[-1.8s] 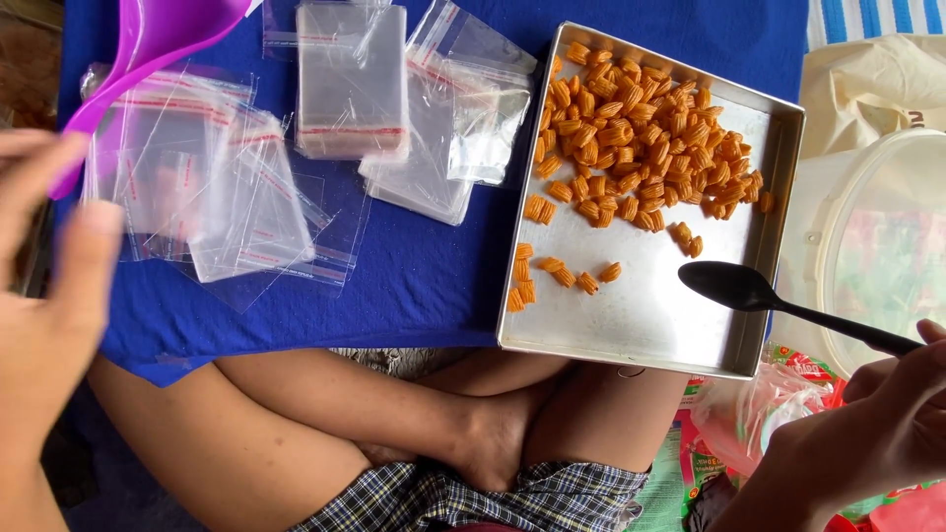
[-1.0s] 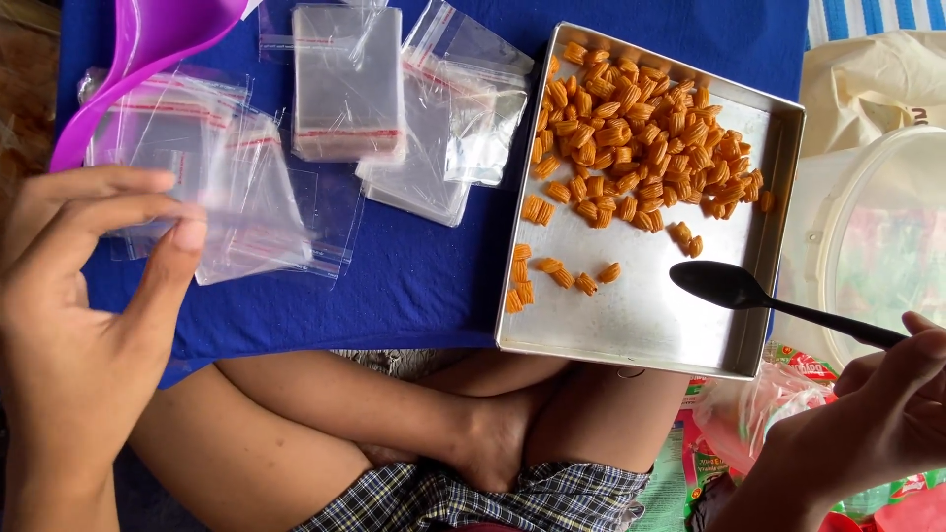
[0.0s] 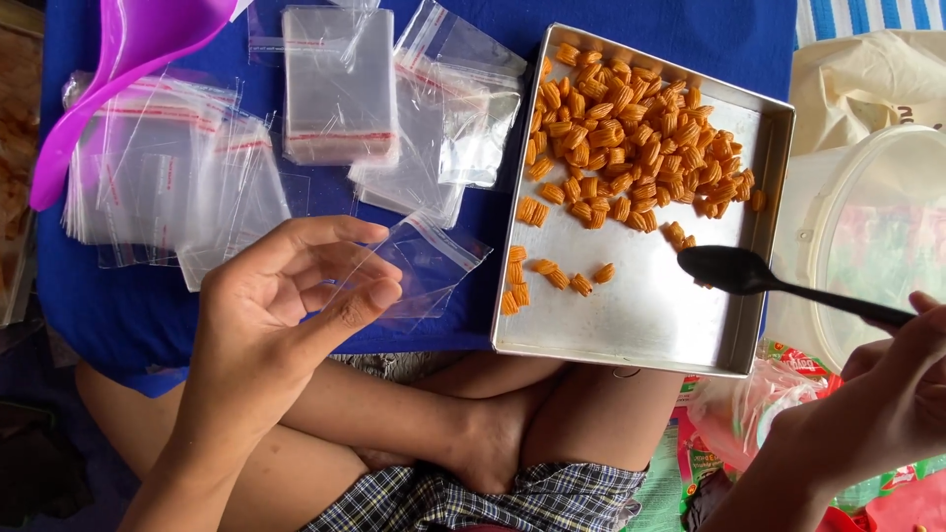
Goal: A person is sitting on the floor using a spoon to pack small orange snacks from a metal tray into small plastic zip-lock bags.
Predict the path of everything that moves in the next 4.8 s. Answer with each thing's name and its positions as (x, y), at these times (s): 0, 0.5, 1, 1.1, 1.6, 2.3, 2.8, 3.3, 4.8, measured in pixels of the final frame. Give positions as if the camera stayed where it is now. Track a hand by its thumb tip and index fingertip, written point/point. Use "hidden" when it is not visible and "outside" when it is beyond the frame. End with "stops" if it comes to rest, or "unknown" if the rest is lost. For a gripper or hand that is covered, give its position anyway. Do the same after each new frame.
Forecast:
black plastic spoon: (791, 290) (770, 254) (677, 214) (647, 216) (624, 271) (663, 277) (709, 273) (669, 292) (732, 324)
small clear plastic bag: (406, 278) (435, 286) (465, 300) (466, 299) (471, 301) (492, 310) (526, 316) (551, 312) (551, 310)
spoonful of orange snacks: hidden hidden (573, 206) (557, 220) (540, 296) (585, 285) (615, 286) (570, 306) (563, 313)
left hand: (394, 301)/(381, 238) (430, 307)/(426, 247) (463, 317)/(464, 260) (467, 315)/(467, 261) (465, 314)/(465, 263) (494, 322)/(493, 274) (539, 335)/(536, 284) (564, 350)/(560, 283) (577, 357)/(586, 288)
right hand: (944, 309)/(913, 301) (883, 245)/(857, 268) (752, 194)/(730, 227) (729, 189)/(708, 213) (675, 243)/(673, 245) (740, 242)/(723, 245) (832, 225)/(799, 247) (758, 256)/(759, 255) (920, 349)/(871, 340)

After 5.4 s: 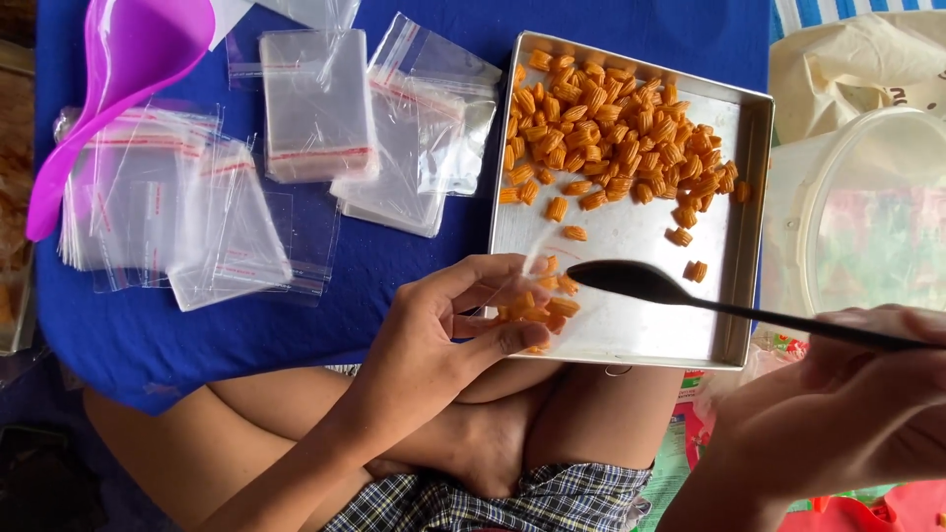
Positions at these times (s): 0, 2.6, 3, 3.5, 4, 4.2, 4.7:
black plastic spoon: (724, 309) (763, 284) (768, 291) (769, 292) (763, 291) stops
small clear plastic bag: hidden (139, 218) (138, 228) (151, 226) (145, 237) (124, 238) (88, 260)
left hand: (539, 343)/(536, 268) (128, 264)/(104, 216) (195, 249)/(149, 196) (171, 246)/(147, 189) (156, 247)/(135, 196) (155, 234)/(152, 208) (136, 221)/(87, 232)
right hand: outside/(894, 340) (903, 274)/(864, 277) (897, 279)/(868, 287) (893, 280)/(868, 289) (884, 272)/(852, 282) stops

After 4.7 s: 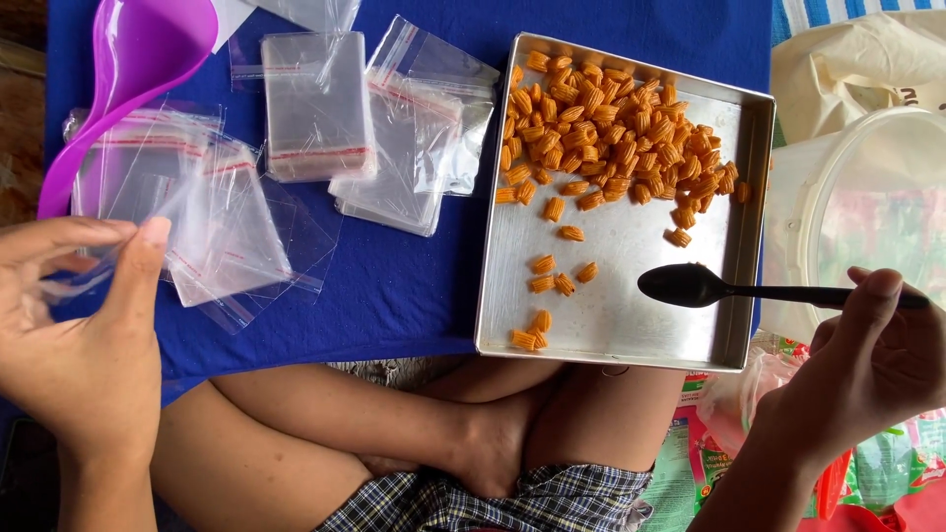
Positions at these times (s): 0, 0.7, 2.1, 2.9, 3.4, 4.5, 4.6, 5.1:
small clear plastic bag: (103, 259) (85, 267) (242, 245) (284, 276) (298, 267) (347, 291) (352, 290) (392, 292)
left hand: (149, 221)/(102, 232) (97, 259)/(63, 226) (288, 289)/(286, 243) (328, 314)/(316, 288) (305, 292)/(328, 279) (351, 322)/(366, 296) (351, 323)/(365, 277) (361, 320)/(372, 307)
right hand: (890, 272)/(860, 280) (896, 277)/(866, 285) (881, 272)/(847, 285) (876, 275)/(842, 288) (874, 272)/(840, 285) (887, 276)/(852, 284) stops

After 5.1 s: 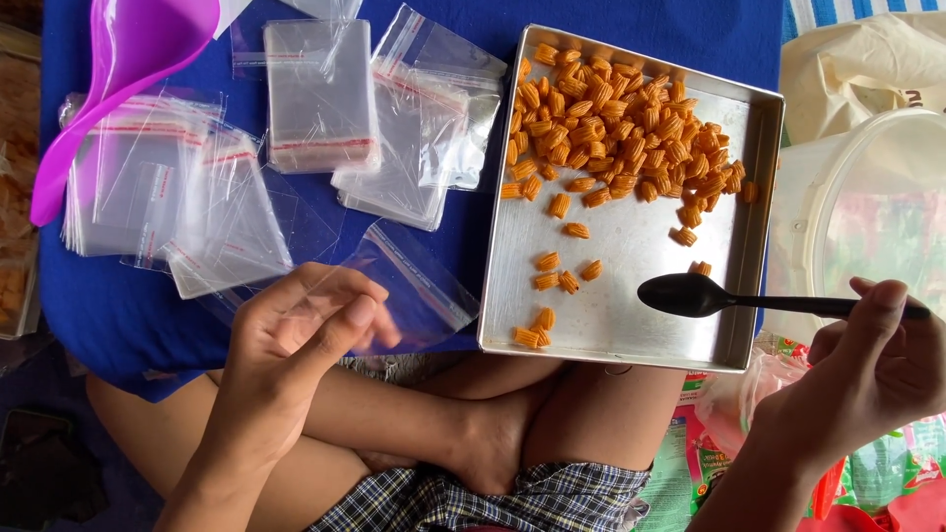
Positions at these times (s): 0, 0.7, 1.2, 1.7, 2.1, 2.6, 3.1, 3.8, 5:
black plastic spoon: (766, 301) (781, 292) (844, 252) (754, 205) (771, 221) (810, 260) (732, 280) (696, 280) (752, 330)
small clear plastic bag: (399, 288) (407, 289) (410, 288) (428, 292) (473, 285) (527, 275) (524, 279) (547, 289) (548, 290)
spoonful of orange snacks: hidden hidden hidden (683, 190) (697, 206) (716, 249) (623, 286) (589, 292) (559, 293)
left hand: (367, 316)/(378, 303) (380, 321)/(384, 292) (386, 319)/(390, 287) (409, 318)/(420, 296) (462, 311)/(473, 290) (516, 304)/(525, 282) (519, 310)/(531, 285) (553, 336)/(558, 273) (568, 334)/(566, 272)
right hand: (895, 283)/(860, 292) (913, 285)/(871, 291) (942, 280)/(928, 276) (838, 199)/(811, 206) (876, 213)/(849, 216) outside/(926, 249) (880, 244)/(838, 257) (833, 227)/(794, 241) outside/(903, 386)

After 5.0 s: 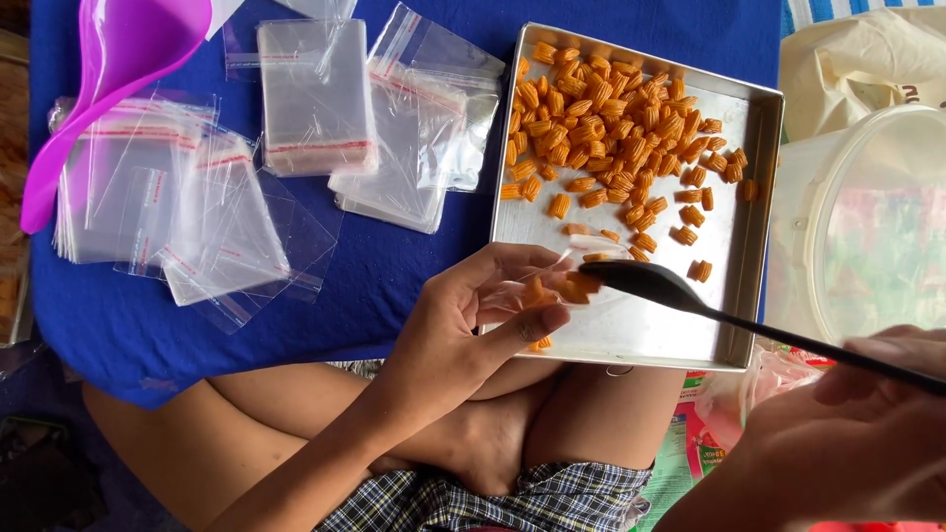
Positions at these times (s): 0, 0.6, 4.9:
left hand: (564, 332)/(562, 269) (554, 331)/(550, 262) (157, 241)/(109, 188)

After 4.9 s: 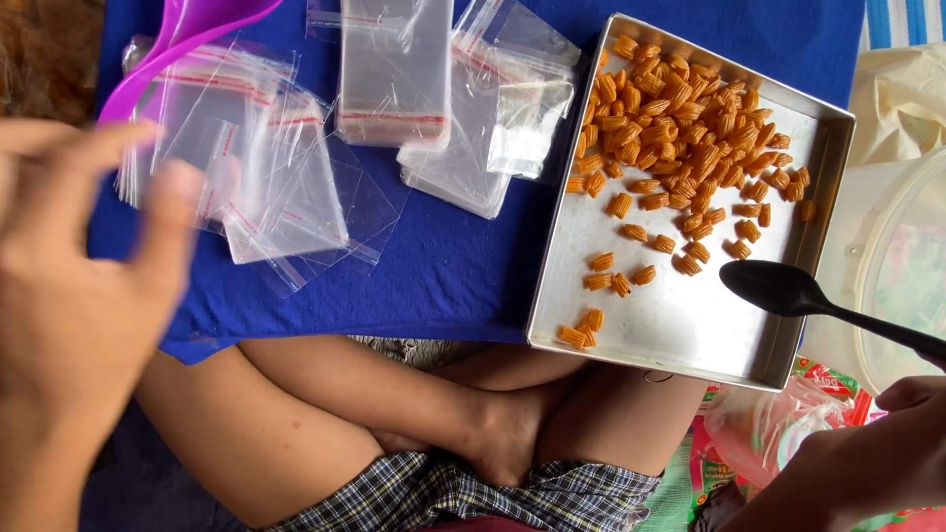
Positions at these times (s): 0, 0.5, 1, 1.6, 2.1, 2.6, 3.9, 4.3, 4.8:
black plastic spoon: hidden hidden (824, 330) (816, 329) (816, 327) (833, 345) (671, 349) (664, 361) (733, 382)
small clear plastic bag: (303, 222) (285, 207) (310, 210) (376, 238) (417, 262) (438, 267) (553, 323) (560, 323) (548, 310)
left hand: (215, 205)/(174, 141) (258, 221)/(236, 169) (289, 258)/(248, 175) (337, 242)/(380, 243) (394, 289)/(391, 218) (421, 300)/(413, 228) (531, 355)/(553, 306) (538, 335)/(555, 314) (518, 314)/(538, 298)

